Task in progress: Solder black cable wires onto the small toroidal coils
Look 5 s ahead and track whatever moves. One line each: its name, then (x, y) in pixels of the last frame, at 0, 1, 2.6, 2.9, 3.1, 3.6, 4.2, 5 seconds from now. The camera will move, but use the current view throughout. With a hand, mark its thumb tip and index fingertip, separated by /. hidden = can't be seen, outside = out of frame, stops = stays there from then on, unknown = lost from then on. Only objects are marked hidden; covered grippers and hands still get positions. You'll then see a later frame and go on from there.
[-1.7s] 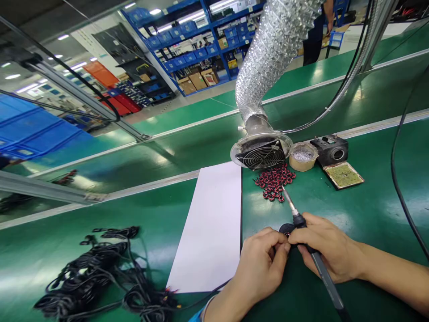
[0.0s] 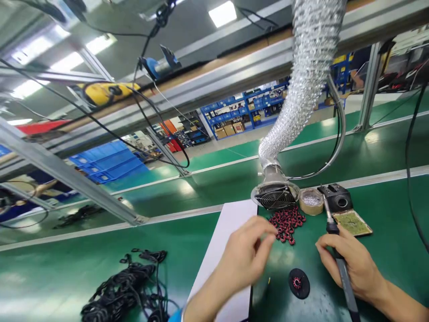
soldering iron: (339, 258) (357, 270) (330, 274) (320, 282) (318, 281) (314, 281) (317, 288) (322, 291)
bundled black cable: outside outside (191, 259) (206, 256) (206, 257) (206, 255) (207, 261) (210, 260)
thin silver solder wire: (184, 116) (210, 193) (212, 177) (213, 183) (218, 182) (213, 183) (213, 189) (217, 191)
round black holder disc: (299, 284) (299, 284) (299, 284) (296, 284) (294, 283) (292, 278) stops
left hand: (271, 232)/(278, 232) (235, 221)/(240, 228) (257, 259)/(256, 261) (284, 276)/(281, 282) (286, 287)/(284, 289) (288, 289)/(291, 303) (292, 301)/(292, 308) (286, 280)/(285, 299)
right hand: (324, 248)/(320, 250) (326, 258)/(328, 260) (310, 265)/(307, 265) (303, 280)/(297, 273) (299, 280)/(296, 272) (297, 289)/(293, 274) (298, 291)/(293, 282) (305, 294)/(299, 288)

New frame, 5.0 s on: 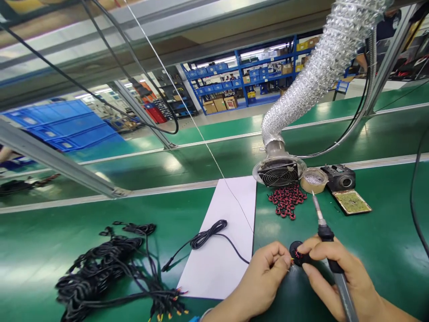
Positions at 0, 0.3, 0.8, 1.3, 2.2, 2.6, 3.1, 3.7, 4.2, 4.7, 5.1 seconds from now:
soldering iron: (334, 264) (328, 276) (318, 267) (319, 270) (356, 269) (354, 268) (354, 274) (358, 278) (323, 269) (319, 270) (319, 270)
thin silver solder wire: (216, 163) (217, 164) (214, 165) (214, 165) (217, 175) (217, 176) (218, 177) (218, 177) (221, 176) stops
right hand: (313, 266)/(310, 261) (310, 279)/(306, 288) (302, 261)/(287, 256) (303, 260)/(289, 260) (334, 262)/(321, 257) (332, 261)/(319, 256) (331, 267)/(317, 260) (336, 272)/(323, 260) (305, 257)/(291, 257) (303, 258)/(288, 250) (304, 261)/(289, 251)

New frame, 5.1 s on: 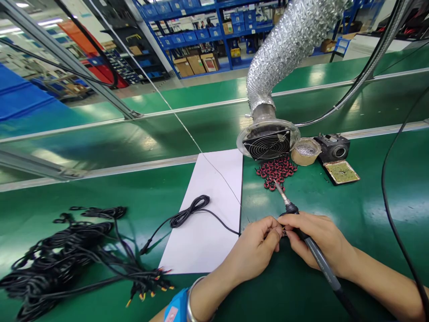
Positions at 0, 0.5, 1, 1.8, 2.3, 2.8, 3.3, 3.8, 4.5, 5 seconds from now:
soldering iron: (308, 240) (309, 241) (306, 232) (364, 264) (361, 263) (364, 267) (350, 244) (312, 237) (314, 243) (316, 242)
left hand: (282, 226)/(278, 245) (281, 229)/(278, 243) (277, 227)/(278, 236) (279, 229)/(279, 239) (280, 228)/(279, 239) (281, 228)/(279, 241) (279, 226)/(279, 239) (282, 225)/(279, 240) (284, 222)/(280, 238) (285, 226)/(281, 232)
right hand: (293, 232)/(279, 224) (296, 233)/(282, 229) (292, 224)/(282, 222) (341, 260)/(327, 251) (336, 259)/(322, 249) (341, 262)/(324, 249) (319, 229)/(310, 218) (293, 225)/(282, 230) (294, 230)/(282, 226) (300, 228)/(287, 228)

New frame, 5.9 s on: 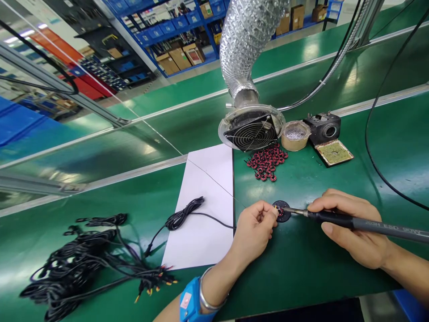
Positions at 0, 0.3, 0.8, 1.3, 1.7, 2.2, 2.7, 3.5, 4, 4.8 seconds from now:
soldering iron: (351, 222) (350, 226) (353, 226) (355, 221) (337, 168) (300, 216) (314, 207) (311, 219) (313, 215) (321, 216)
small red toroidal coil: (280, 212) (280, 212) (280, 212) (280, 212) (280, 212) (279, 214) (299, 222) (301, 224) (303, 224) (303, 220)
thin silver solder wire: (181, 153) (182, 154) (184, 154) (182, 152) (174, 149) (165, 148) (174, 135) (180, 139) stops
left hand: (279, 211)/(277, 219) (279, 212)/(277, 218) (280, 211)/(277, 219) (279, 211)/(277, 219) (280, 223)/(275, 224) (277, 228)/(277, 217) (279, 226)/(281, 224) (282, 231)/(288, 230) (279, 227)/(285, 224) (281, 228)/(286, 224)
right hand: (324, 218)/(311, 215) (325, 222)/(311, 220) (328, 223)/(313, 218) (328, 215)/(316, 210) (316, 155)/(310, 141) (286, 214)/(278, 213) (296, 229)/(292, 207) (294, 225)/(282, 213) (299, 234)/(285, 213) (294, 224)/(288, 213)

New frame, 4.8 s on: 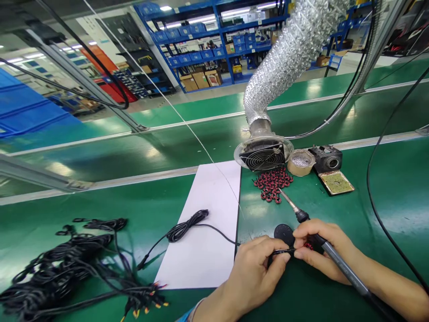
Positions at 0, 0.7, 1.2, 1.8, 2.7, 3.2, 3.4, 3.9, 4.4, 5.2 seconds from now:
soldering iron: (324, 244) (321, 226) (294, 214) (228, 187) (229, 184) (262, 208) (318, 210) (295, 203) (305, 233) (300, 236)
bundled black cable: (188, 225) (185, 226) (174, 232) (138, 180) (140, 193) stops
bundled black cable: (106, 224) (106, 224) (106, 224) (106, 224) (65, 237) hidden outside (138, 261) (131, 282) (148, 264)
small red toroidal coil: (307, 247) hidden hidden hidden hidden (224, 183) stops
thin silver solder wire: (210, 158) (207, 148) (140, 151) (85, 153) (85, 153) (85, 153) (85, 153) (85, 153) (214, 126) (203, 159)
left hand: (284, 254)/(289, 250) (251, 246)/(251, 224) (144, 210)/(153, 210) (114, 187)/(119, 179) (67, 229)/(87, 229) unknown
right hand: (297, 250)/(292, 238) (311, 244)/(303, 236) (275, 219)/(269, 211) (217, 181)/(215, 183) (219, 184)/(217, 178) (249, 203)/(240, 203) (298, 200)/(295, 192) (282, 206)/(287, 198) (290, 233)/(292, 231) (283, 241)/(285, 235)

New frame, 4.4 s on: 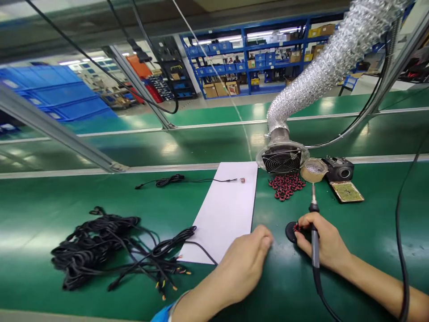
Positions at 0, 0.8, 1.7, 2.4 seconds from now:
soldering iron: (314, 231) (310, 234) (315, 234) (320, 239)
bundled black cable: (174, 242) (181, 236) (177, 240) (182, 239)
thin silver solder wire: (244, 130) (230, 156) (233, 151) (231, 155)
left hand: (269, 237)/(271, 249) (292, 235)/(299, 233) (289, 229)/(289, 239) (294, 237)/(289, 245)
right hand: (301, 230)/(303, 228) (293, 236)/(296, 231) (305, 228)/(298, 232) (307, 236)/(304, 235)

